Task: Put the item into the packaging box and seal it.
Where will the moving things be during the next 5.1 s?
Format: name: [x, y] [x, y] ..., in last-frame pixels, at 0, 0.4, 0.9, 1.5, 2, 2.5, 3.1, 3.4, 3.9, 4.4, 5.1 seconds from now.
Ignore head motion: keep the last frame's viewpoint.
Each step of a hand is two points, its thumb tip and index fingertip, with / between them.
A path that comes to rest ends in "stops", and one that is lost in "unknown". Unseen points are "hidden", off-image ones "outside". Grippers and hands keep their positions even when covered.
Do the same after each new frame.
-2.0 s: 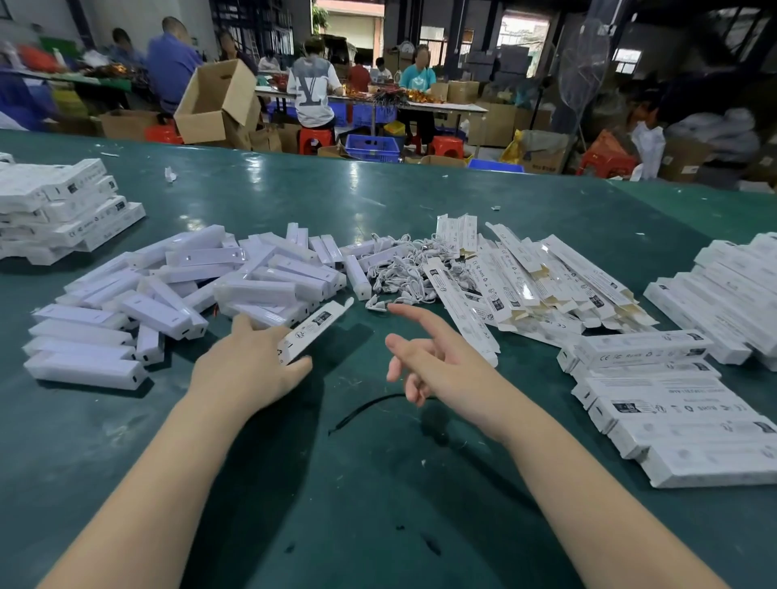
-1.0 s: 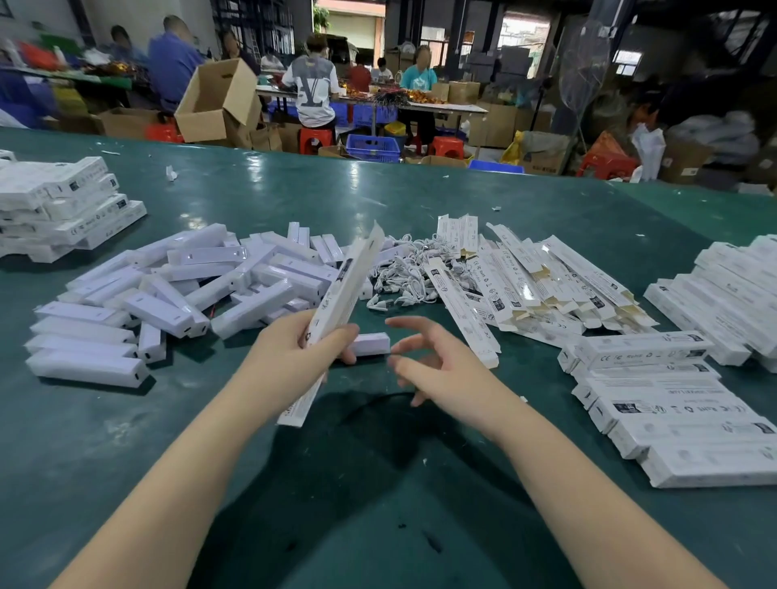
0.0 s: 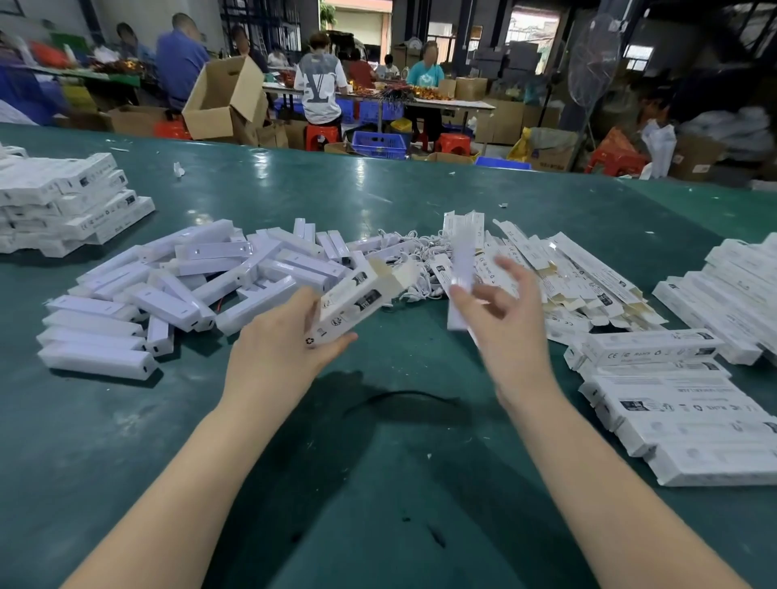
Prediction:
white printed packaging box: [354, 301] [366, 315] [359, 317] [377, 320] [315, 268] [253, 255] [329, 273] [362, 303] [387, 330] [370, 313] [373, 316]
white LED light bar: [461, 278] [473, 273] [459, 287] [431, 291] hidden hidden hidden hidden hidden hidden hidden
coiled white cable: [384, 299] [384, 299] [384, 299] [384, 299] [384, 299] [382, 298] [388, 298] [438, 257] hidden hidden hidden
left hand: [352, 332]/[310, 332] [351, 343]/[327, 334] [353, 340]/[327, 334] [368, 348]/[350, 336] [344, 293]/[319, 306] [305, 271]/[294, 287] [330, 300]/[303, 309] [337, 344]/[318, 327] [346, 354]/[346, 339] [345, 349]/[333, 332] [351, 353]/[334, 337]
right hand: [450, 286]/[490, 256] [444, 292]/[495, 248] [440, 300]/[477, 253] [441, 293]/[465, 250] [440, 299]/[436, 279] [399, 305]/[379, 279] [389, 302]/[386, 301] [444, 264]/[438, 248] [426, 315]/[437, 311] [423, 310]/[411, 268] [411, 295]/[430, 259]

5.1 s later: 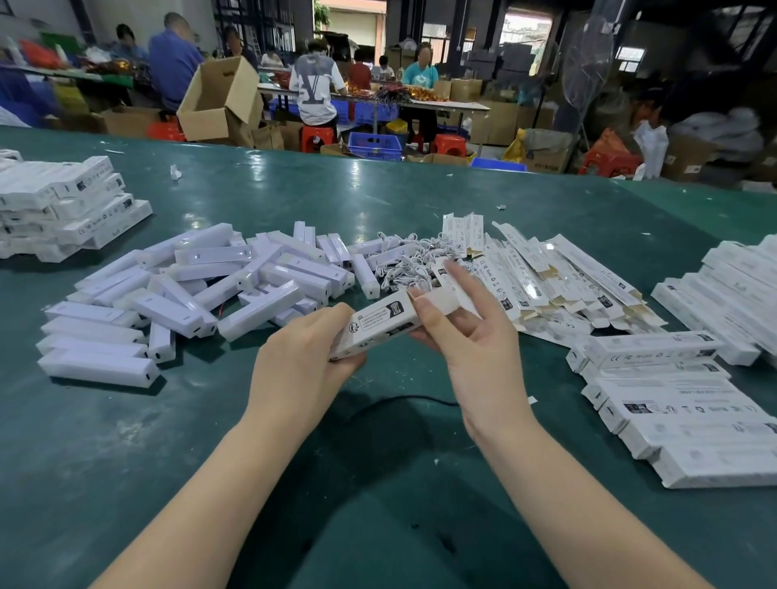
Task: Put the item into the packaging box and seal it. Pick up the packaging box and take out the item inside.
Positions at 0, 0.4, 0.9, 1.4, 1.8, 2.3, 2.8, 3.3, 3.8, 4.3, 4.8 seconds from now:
white printed packaging box: [379, 322] [367, 322] [376, 323] [379, 325] [373, 317] [399, 331] [588, 279] [713, 388] [702, 374] [686, 369] [686, 369]
white printed packaging box: [469, 307] [469, 307] [469, 307] [469, 307] [469, 307] [469, 307] [469, 307] [469, 307] [469, 307] [468, 301] [424, 263]
left hand: [356, 359]/[341, 343] [339, 357]/[329, 342] [341, 346]/[338, 336] [348, 345]/[345, 330] [358, 343]/[345, 325] [399, 346]/[397, 317] [398, 355]/[413, 333] [387, 350]/[405, 350] [394, 359]/[407, 364] [395, 367]/[410, 375] [398, 336]/[401, 330]
right hand: [418, 300]/[436, 265] [414, 301]/[400, 283] [435, 300]/[416, 288] [427, 303]/[412, 283] [385, 323]/[392, 264] [420, 340]/[388, 284] [546, 290]/[564, 275] [575, 359]/[593, 333] [598, 384]/[625, 356] [465, 335]/[466, 298] [444, 292]/[443, 288]

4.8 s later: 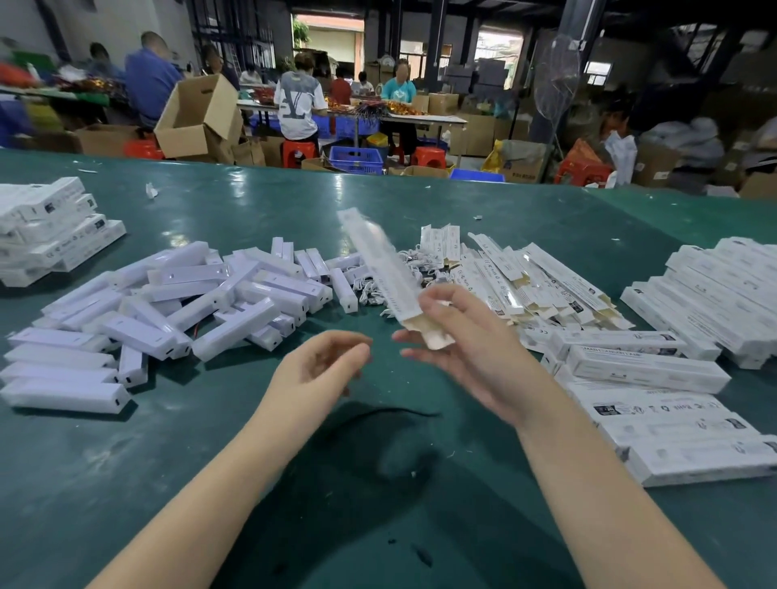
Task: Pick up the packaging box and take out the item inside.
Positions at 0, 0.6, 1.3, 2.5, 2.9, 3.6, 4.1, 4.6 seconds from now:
white printed packaging box: [392, 277] [274, 330] [273, 333] [280, 330] [272, 328] [338, 334] [285, 317] [322, 321]
white LED light bar: [236, 329] [236, 329] [236, 329] [236, 329] [236, 329] [236, 329] [246, 318] [359, 371]
left hand: [372, 349]/[375, 344] [290, 300]/[317, 305] [290, 302]/[319, 313] [301, 303]/[330, 307] [302, 305]/[328, 306] [366, 354]/[387, 364] [254, 358]/[245, 347] [371, 376]/[349, 378]
right hand: [414, 305]/[414, 300] [345, 370]/[352, 353] [335, 375]/[346, 390] [332, 365]/[348, 340] [343, 357]/[349, 342] [309, 442]/[353, 313] [354, 395]/[361, 321] [381, 378]/[342, 329]

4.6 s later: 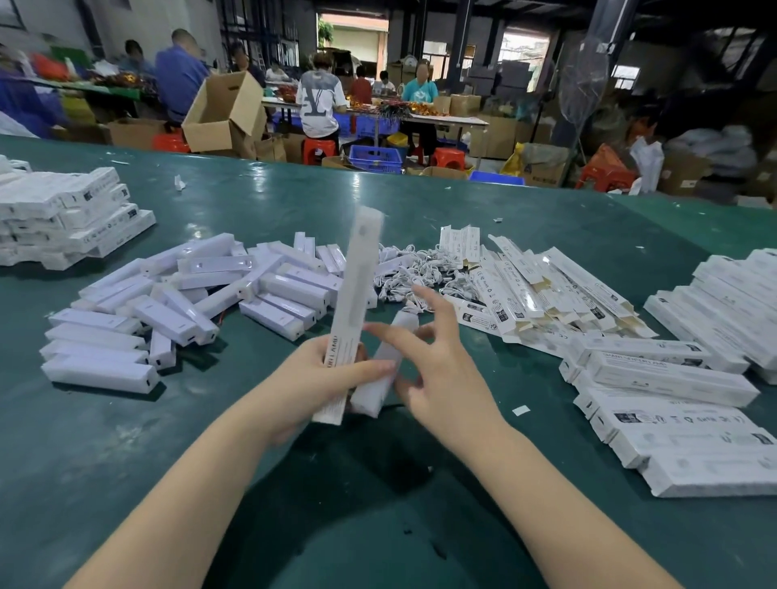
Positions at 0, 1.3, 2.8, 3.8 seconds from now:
white printed packaging box: [350, 313] [375, 322] [397, 345] [397, 336]
white LED light bar: [385, 363] [503, 284] [501, 298] hidden
left hand: [392, 369]/[370, 371] [363, 356]/[341, 338] [388, 374]/[345, 373] [387, 371]/[346, 374]
right hand: [400, 374]/[364, 323] [478, 277]/[535, 251] [486, 290]/[523, 275] [458, 294]/[428, 306]

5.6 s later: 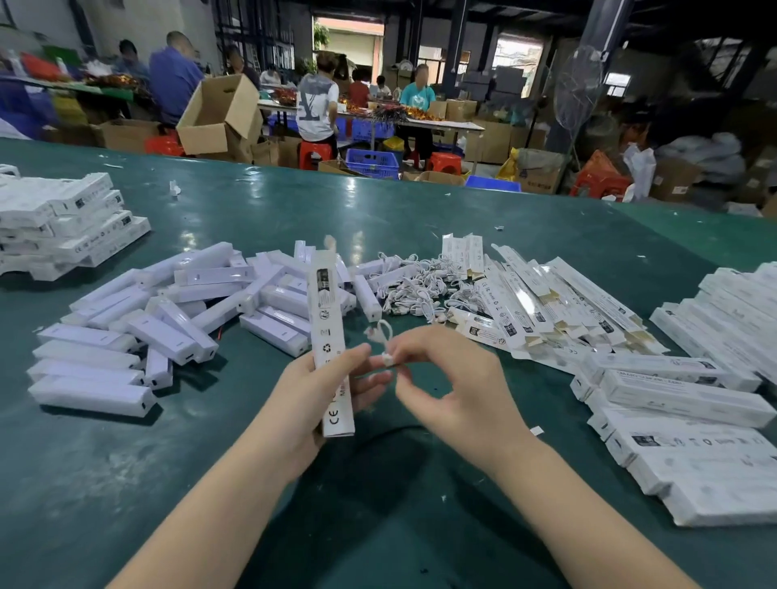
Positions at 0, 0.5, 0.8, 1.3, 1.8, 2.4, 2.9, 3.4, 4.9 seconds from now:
white printed packaging box: [330, 342] [330, 343] [340, 350] [380, 338] [392, 356] [396, 366] [401, 365] [393, 353] [425, 357]
coiled white cable: [380, 339] [386, 358] [393, 370] [436, 315] [460, 316] hidden hidden hidden hidden
left hand: [370, 349]/[376, 352] [379, 359]/[362, 358] [384, 371]/[363, 366] [362, 374]/[346, 367] [367, 377]/[345, 380] [360, 383]/[344, 385] [361, 384]/[349, 381] [354, 374]/[348, 372] [393, 377]/[371, 357]
right hand: [403, 368]/[392, 357] [386, 385]/[384, 322] [396, 393]/[382, 342] [438, 330]/[443, 299] [459, 327]/[458, 300] [443, 338]/[424, 331] [440, 330]/[441, 319] [427, 339]/[413, 308] [471, 325]/[467, 298]

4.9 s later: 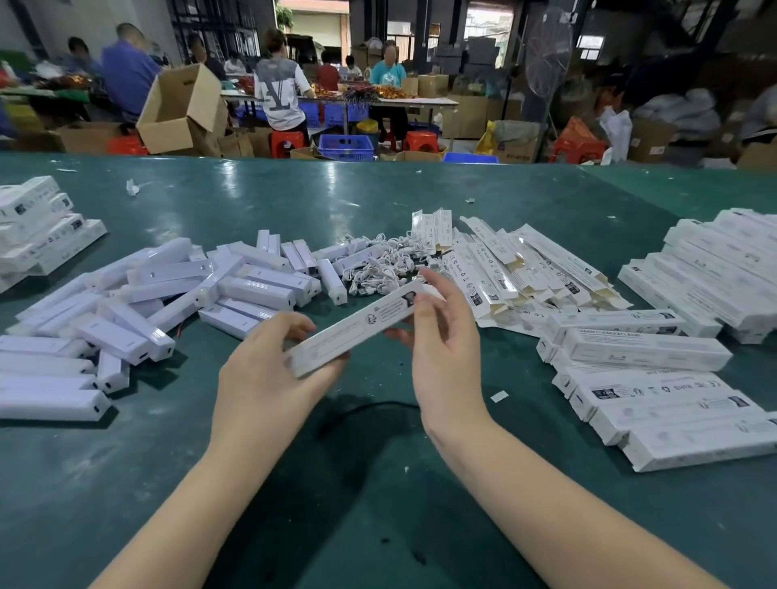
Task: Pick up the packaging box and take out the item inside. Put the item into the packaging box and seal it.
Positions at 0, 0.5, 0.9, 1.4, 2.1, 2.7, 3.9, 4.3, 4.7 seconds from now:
white printed packaging box: [361, 328] [366, 323] [442, 347] [607, 359] [650, 372] stops
white printed packaging box: [467, 285] [467, 285] [467, 285] [467, 285] [463, 275] [380, 241] [269, 341] [283, 339] [260, 337]
left hand: [347, 354]/[322, 336] [357, 354]/[344, 313] [380, 359]/[358, 299] [360, 369]/[367, 330] [334, 363]/[350, 351] [346, 331]/[353, 321] [281, 298]/[303, 323] [306, 309]/[324, 318] [295, 306]/[296, 317]
right hand: [420, 294]/[412, 267] [417, 292]/[430, 259] [467, 353]/[434, 318] [582, 371]/[539, 330] [479, 301]/[477, 286] [437, 278]/[419, 269] [365, 373]/[355, 347] [321, 397]/[315, 418] [308, 421]/[322, 414]

